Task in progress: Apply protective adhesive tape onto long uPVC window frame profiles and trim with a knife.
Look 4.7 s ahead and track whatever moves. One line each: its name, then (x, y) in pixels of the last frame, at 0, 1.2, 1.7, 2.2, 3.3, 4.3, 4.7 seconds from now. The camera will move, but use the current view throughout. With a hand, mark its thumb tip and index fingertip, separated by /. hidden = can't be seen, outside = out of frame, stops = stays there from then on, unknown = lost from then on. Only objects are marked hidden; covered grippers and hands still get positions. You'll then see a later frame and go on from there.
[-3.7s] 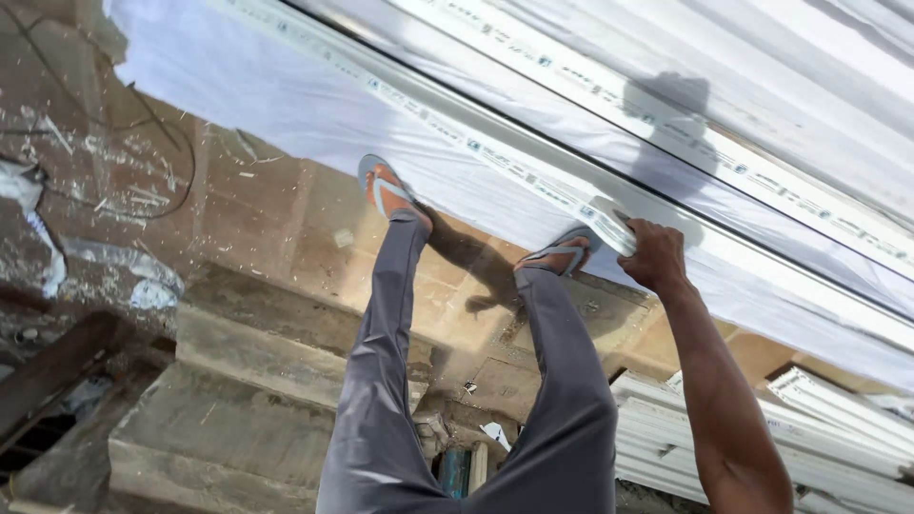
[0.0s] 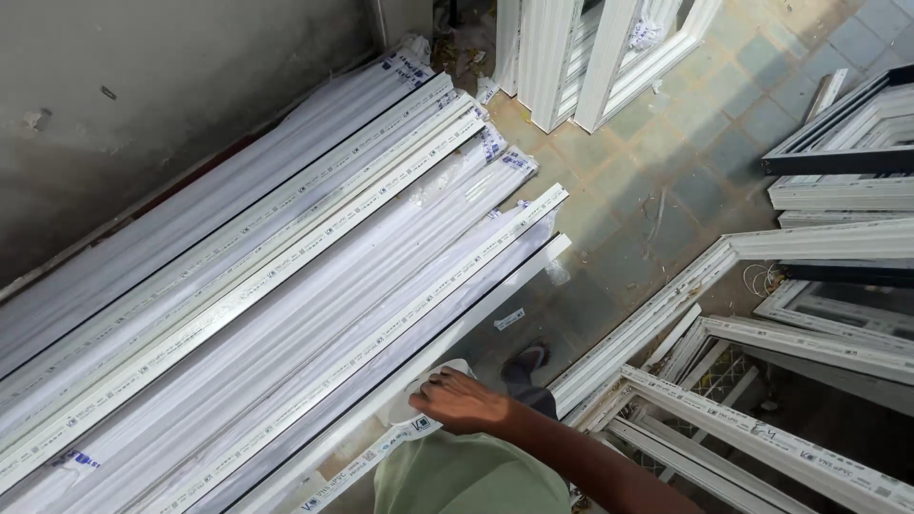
roll of white printed protective tape: (423, 397) (664, 154) (702, 133) (643, 169) (605, 200) (610, 197) (612, 191)
green-handled knife: hidden (698, 268) (716, 242) (731, 221) (564, 245) (565, 248) (565, 241)
left hand: outside/(361, 509) (716, 242)/(714, 249) unknown
right hand: (428, 398)/(420, 390) (683, 143)/(656, 136) (720, 137)/(686, 129) (651, 172)/(626, 166) (614, 201)/(594, 207) (616, 201)/(595, 204) (618, 196)/(598, 200)

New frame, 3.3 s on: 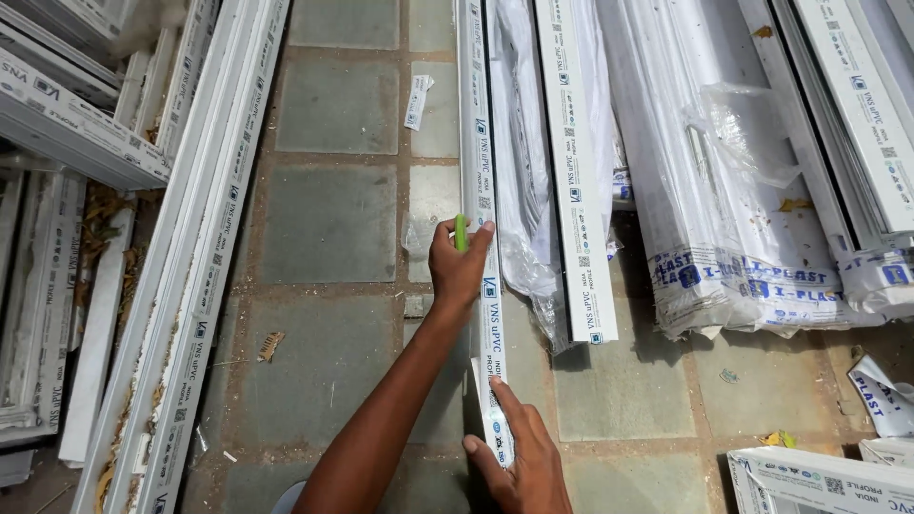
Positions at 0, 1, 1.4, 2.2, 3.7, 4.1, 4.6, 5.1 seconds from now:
roll of white printed protective tape: (490, 421) (489, 444) (503, 457) (501, 458) (487, 453) (487, 450) (490, 458) (482, 450)
green-handled knife: (461, 234) (445, 265) (465, 256) (469, 261) (455, 275) (459, 278) (461, 277) (457, 283)
left hand: (489, 231)/(469, 228) (478, 261)/(469, 257) (491, 252)/(490, 255) (498, 260)/(495, 261) (484, 275)/(480, 274) (486, 278)/(481, 279) (491, 276)/(487, 279) (486, 283)/(482, 286)
right hand: (470, 442)/(494, 379) (468, 448)/(496, 390) (478, 462)/(506, 397) (478, 464)/(510, 397) (463, 457)/(492, 403) (460, 454)/(492, 403) (463, 460)/(497, 407) (456, 455)/(488, 404)

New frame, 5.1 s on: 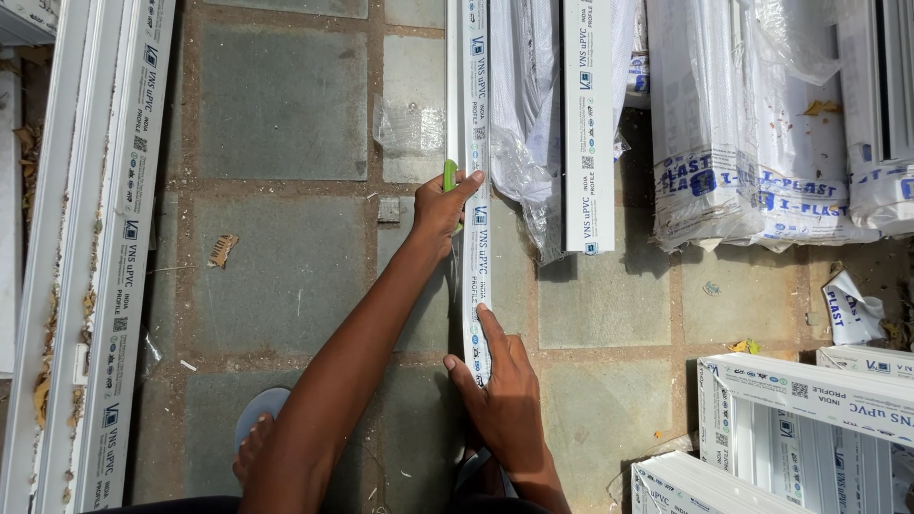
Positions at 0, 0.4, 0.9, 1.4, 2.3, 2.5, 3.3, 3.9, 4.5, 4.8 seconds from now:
roll of white printed protective tape: (477, 354) (471, 350) (466, 349) (466, 346) (465, 345) (466, 345) (468, 330) (475, 304) (472, 294) (467, 295)
left hand: (483, 177)/(477, 181) (480, 183)/(474, 186) (473, 185)/(467, 186) (471, 188)/(466, 190) (470, 190)/(465, 193) (471, 189)/(465, 192) (469, 181)/(453, 194) (471, 176)/(457, 193) stops
right hand: (449, 359)/(484, 308) (445, 355)/(480, 306) (440, 352)/(474, 304) (440, 348)/(474, 300) (438, 346)/(473, 298) (438, 344)/(474, 297) (442, 332)/(475, 285) (450, 307)/(486, 259) (447, 297)/(481, 252) (443, 299)/(477, 254)

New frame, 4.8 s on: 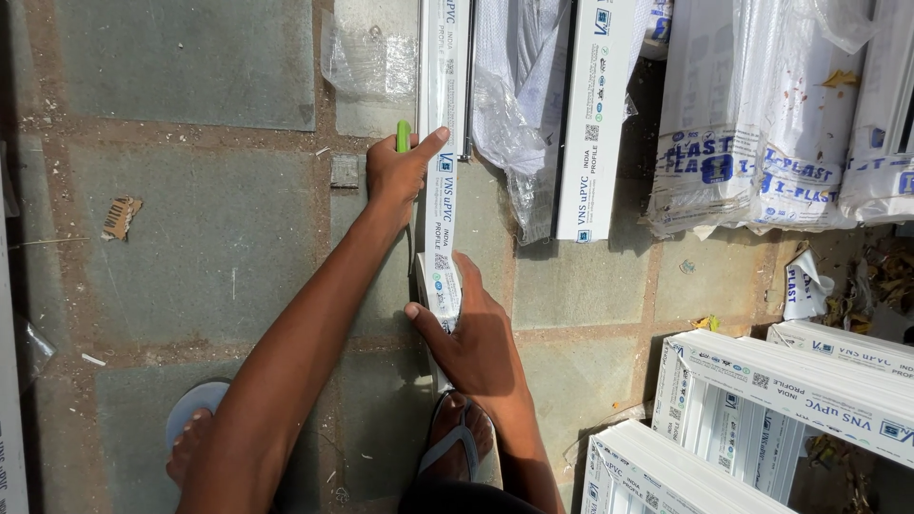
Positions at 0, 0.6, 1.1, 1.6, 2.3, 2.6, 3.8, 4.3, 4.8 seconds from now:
roll of white printed protective tape: (438, 300) (444, 312) (441, 301) (442, 302) (442, 295) (445, 298) (436, 305) (430, 327) (424, 326)

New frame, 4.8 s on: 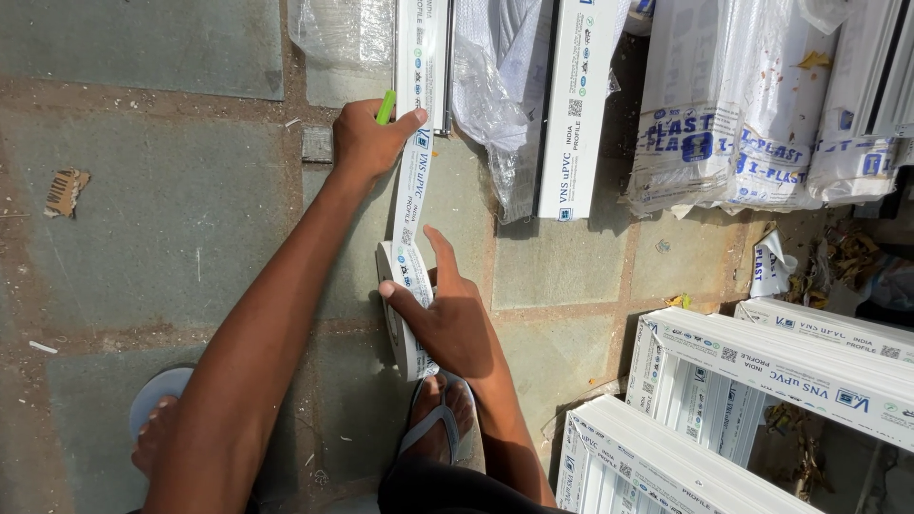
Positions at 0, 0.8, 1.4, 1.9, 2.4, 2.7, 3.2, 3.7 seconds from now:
roll of white printed protective tape: (404, 307) (416, 298) (385, 289) (401, 290) stops
green-handled knife: (386, 109) (391, 94) (383, 99) (381, 103) (410, 133) (397, 172) (470, 126) (452, 122)
left hand: (420, 117)/(413, 124) (433, 114)/(404, 127) (431, 132)/(407, 123) (426, 133)/(396, 129) (415, 142)/(414, 131) (398, 174)/(393, 165) (413, 150)/(391, 135) (420, 138)/(409, 140)
right hand: (380, 289)/(423, 232) (417, 243)/(428, 229) (424, 244)/(404, 238) (460, 276)/(472, 249) (453, 174)/(434, 101) (427, 153)/(439, 132) (510, 143)/(532, 127) (494, 138)/(499, 113)

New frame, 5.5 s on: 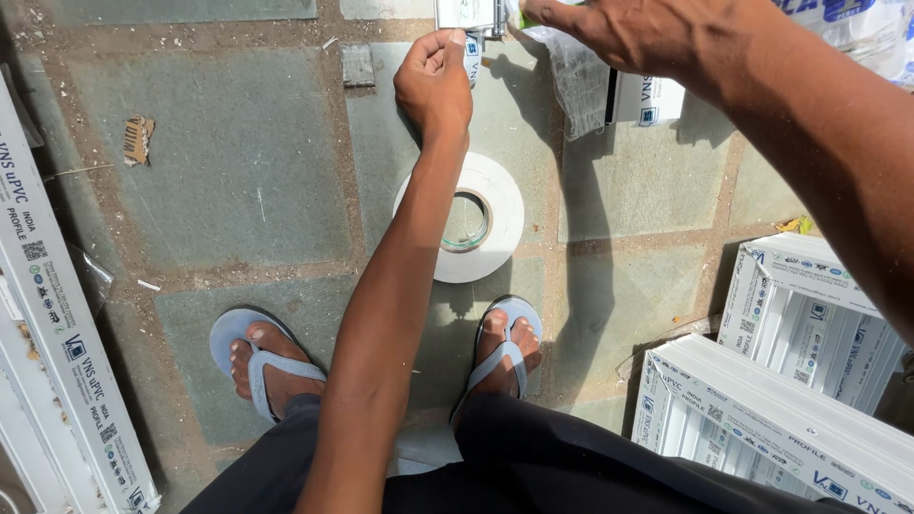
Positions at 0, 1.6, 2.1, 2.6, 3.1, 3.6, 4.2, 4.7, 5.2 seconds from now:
roll of white printed protective tape: (464, 217) (464, 217) (464, 217) (464, 209) (458, 237) (453, 211) (476, 198) hidden hidden
green-handled knife: (520, 14) hidden outside (481, 255) (480, 250) (473, 224) (484, 209) hidden hidden
left hand: (467, 37)/(465, 37) (485, 44)/outside unknown
right hand: (592, 15)/outside outside (647, 38)/outside (473, 217)/(501, 211) (476, 239)/(511, 217) (474, 208)/(497, 157) (515, 176)/(522, 136) unknown

